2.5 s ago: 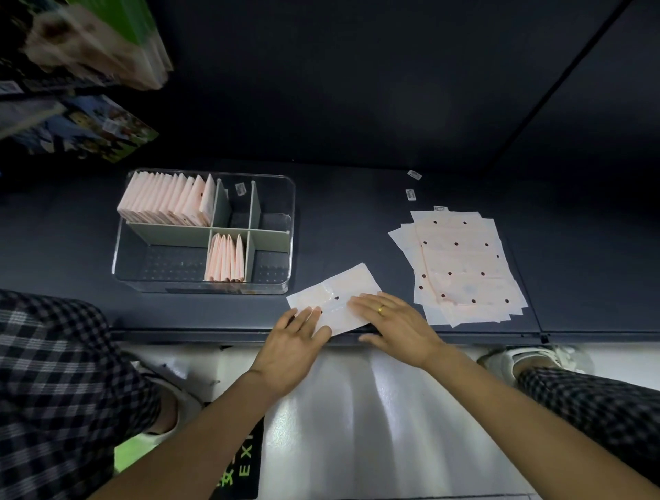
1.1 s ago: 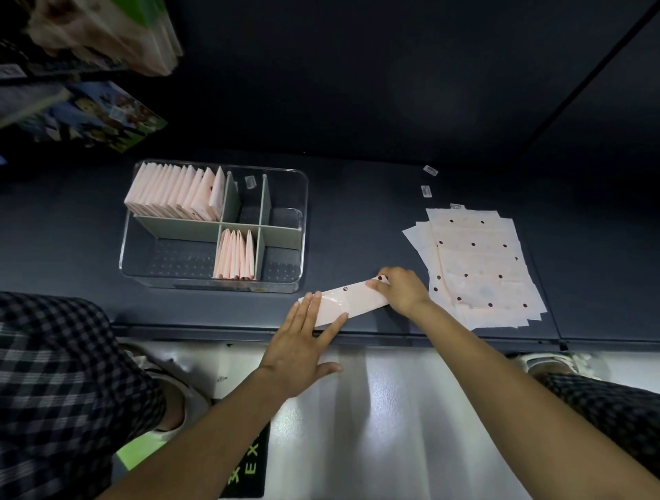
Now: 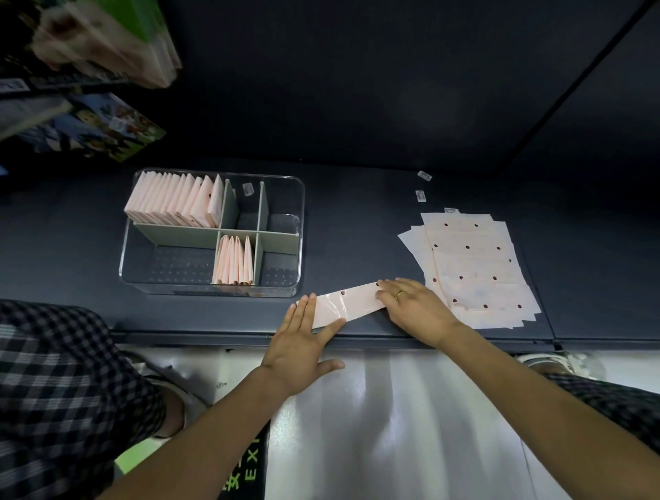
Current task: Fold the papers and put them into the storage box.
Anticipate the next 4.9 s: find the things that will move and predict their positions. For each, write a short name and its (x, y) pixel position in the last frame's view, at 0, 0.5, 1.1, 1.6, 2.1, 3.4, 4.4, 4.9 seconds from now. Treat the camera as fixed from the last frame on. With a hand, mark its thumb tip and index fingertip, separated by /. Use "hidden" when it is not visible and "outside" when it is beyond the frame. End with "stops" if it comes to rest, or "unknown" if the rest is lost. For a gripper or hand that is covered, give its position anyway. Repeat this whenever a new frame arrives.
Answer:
pink dotted sheet: (345, 304) (353, 312) (353, 304) (352, 302) (352, 310) (290, 266) (242, 257) (244, 245)
left hand: (345, 357)/(345, 311) (348, 341)/(358, 323) (337, 317)/(334, 317) (365, 352)/(354, 303) (370, 373)/(373, 317) (258, 268)/(246, 266) (234, 270)/(231, 274) (258, 270)/(250, 272)
right hand: (400, 314)/(389, 301) (356, 351)/(359, 345) (366, 304)/(369, 320) (364, 301)/(375, 318) (341, 290)/(332, 280) (301, 264)/(305, 269) (241, 248)/(254, 268) (328, 266)/(335, 279)

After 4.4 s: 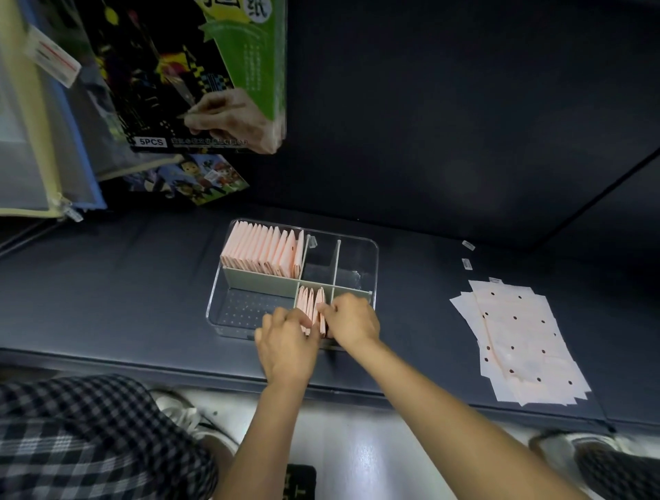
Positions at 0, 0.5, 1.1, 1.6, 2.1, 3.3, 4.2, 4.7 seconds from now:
pink dotted sheet: (524, 338) (524, 338) (522, 338) (496, 346) (430, 372) (437, 352) stops
left hand: (312, 321)/(307, 324) (337, 324)/(331, 325) (422, 407)/(423, 383) (439, 391)/(437, 377) (403, 396)/(405, 402) (424, 369)/(425, 350) (432, 421)/(445, 373) (429, 399)/(421, 370)
right hand: (320, 301)/(332, 321) (403, 327)/(408, 340) (509, 373)/(508, 371) (484, 364)/(478, 369) (434, 389)/(431, 357) (466, 356)/(457, 357) (457, 370)/(459, 358) (468, 417)/(464, 398)

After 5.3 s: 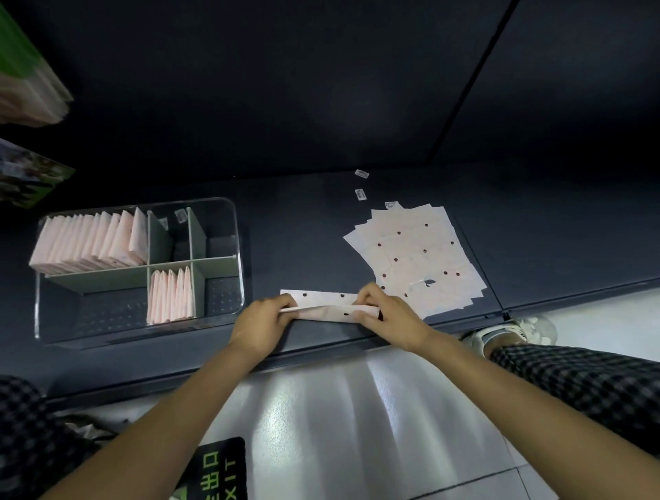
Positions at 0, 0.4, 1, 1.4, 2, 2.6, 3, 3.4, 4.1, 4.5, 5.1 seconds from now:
pink dotted sheet: (329, 306) (330, 309) (323, 310) (327, 310) (326, 314) (326, 303) (327, 303) (323, 306) (302, 310) (218, 318) (198, 286)
left hand: (294, 309)/(294, 311) (302, 315)/(302, 283) (332, 362)/(336, 314) (334, 359)/(338, 315) (309, 338)/(317, 330) (313, 314)/(304, 301) (350, 363)/(336, 309) (349, 371)/(341, 314) (289, 321)/(288, 313) (194, 315)/(188, 316) (185, 342)/(182, 296)
right hand: (355, 312)/(360, 306) (349, 297)/(355, 304) (334, 322)/(326, 294) (382, 339)/(372, 325) (318, 376)/(319, 338) (337, 304)/(348, 315) (341, 295)/(345, 302) (322, 289)/(304, 287) (318, 301)/(325, 300) (241, 322)/(242, 320) (213, 292)/(210, 296)

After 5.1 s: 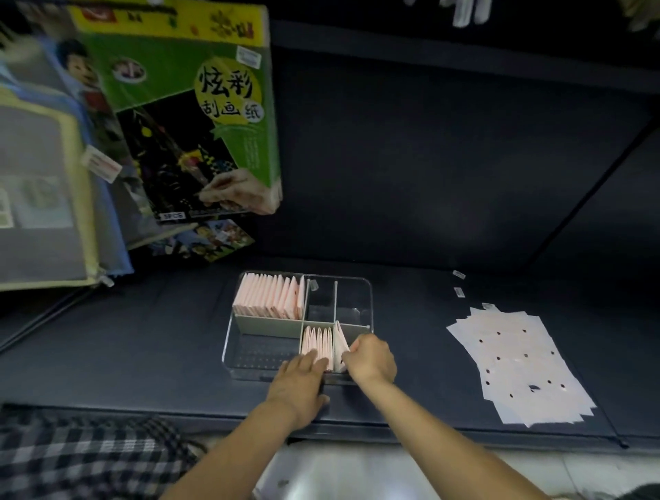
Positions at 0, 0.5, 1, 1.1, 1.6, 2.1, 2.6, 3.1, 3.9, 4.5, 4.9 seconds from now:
pink dotted sheet: (524, 364) (524, 364) (520, 360) (517, 361) (520, 365) (489, 389) (454, 387) (437, 376) (432, 376) (437, 362) (431, 362)
left hand: (327, 391)/(325, 351) (314, 372)/(338, 337) (336, 373)/(347, 341) (340, 376)/(352, 344) (395, 393)/(408, 359) (458, 380)/(461, 331) (447, 379)/(433, 397) (425, 366)/(420, 350) (451, 421)/(438, 393) (422, 367)/(414, 372) (416, 365)/(407, 338)
right hand: (354, 353)/(350, 356) (338, 359)/(339, 365) (504, 388)/(521, 374) (515, 401)/(525, 388) (549, 382)/(537, 386) (485, 365)/(480, 369) (484, 370)/(461, 372) (469, 364)/(478, 378) (470, 405)/(458, 380) (472, 364)/(474, 364) (461, 345)/(464, 357)

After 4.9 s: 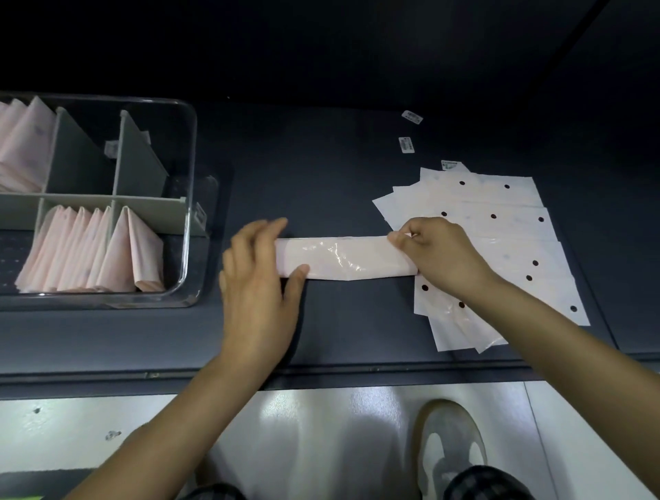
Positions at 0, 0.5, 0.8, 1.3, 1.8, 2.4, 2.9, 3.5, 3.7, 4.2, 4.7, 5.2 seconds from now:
pink dotted sheet: (346, 258) (344, 258) (343, 258) (325, 273) (325, 257) (327, 257) (329, 270) (362, 284) (326, 226) (218, 241) (201, 237) (195, 252)
left hand: (300, 266)/(284, 220) (371, 319)/(363, 253) (371, 319)/(365, 253) (315, 292)/(315, 295) (312, 291)/(308, 292) (356, 332)/(325, 270) (363, 339)/(346, 269) (268, 362)/(293, 315) (139, 293)/(180, 249) (144, 330)/(172, 260) (110, 288)/(126, 267) (103, 272)/(140, 240)
right hand: (391, 228)/(396, 248) (399, 226)/(406, 222) (401, 272)/(391, 263) (343, 310)/(345, 311) (331, 266)/(352, 282) (331, 246)/(344, 253) (297, 250)/(276, 254) (358, 259)/(353, 260) (320, 211)/(326, 202) (153, 246)/(176, 238) (145, 243)/(161, 241) (218, 246)/(214, 242)

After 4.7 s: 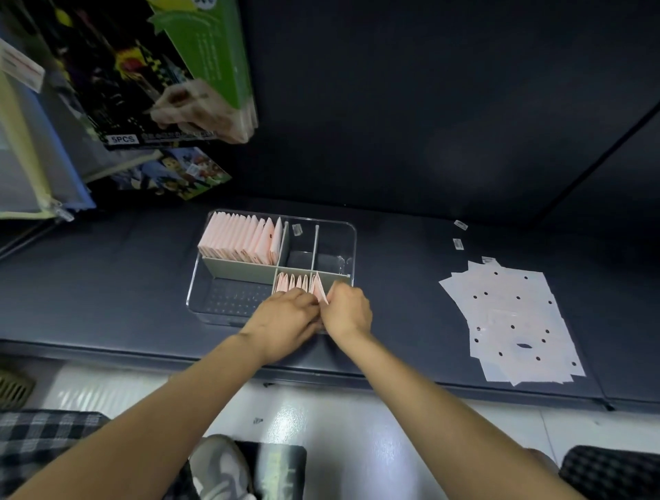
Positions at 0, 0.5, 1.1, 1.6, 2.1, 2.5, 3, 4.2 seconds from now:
pink dotted sheet: (520, 320) (520, 320) (527, 322) (459, 339) (436, 349) (425, 346) (427, 347) (425, 333)
left hand: (322, 321)/(318, 310) (312, 312)/(322, 296) (395, 382)/(388, 360) (410, 383)/(412, 352) (383, 340)/(381, 348) (414, 388)/(413, 351) (408, 407)/(410, 362) (392, 342)/(379, 315)
right hand: (330, 299)/(332, 297) (375, 305)/(369, 302) (502, 359)/(497, 356) (419, 365)/(416, 369) (466, 337)/(470, 346) (449, 322)/(453, 327) (442, 337)/(444, 321) (459, 331)/(458, 335)

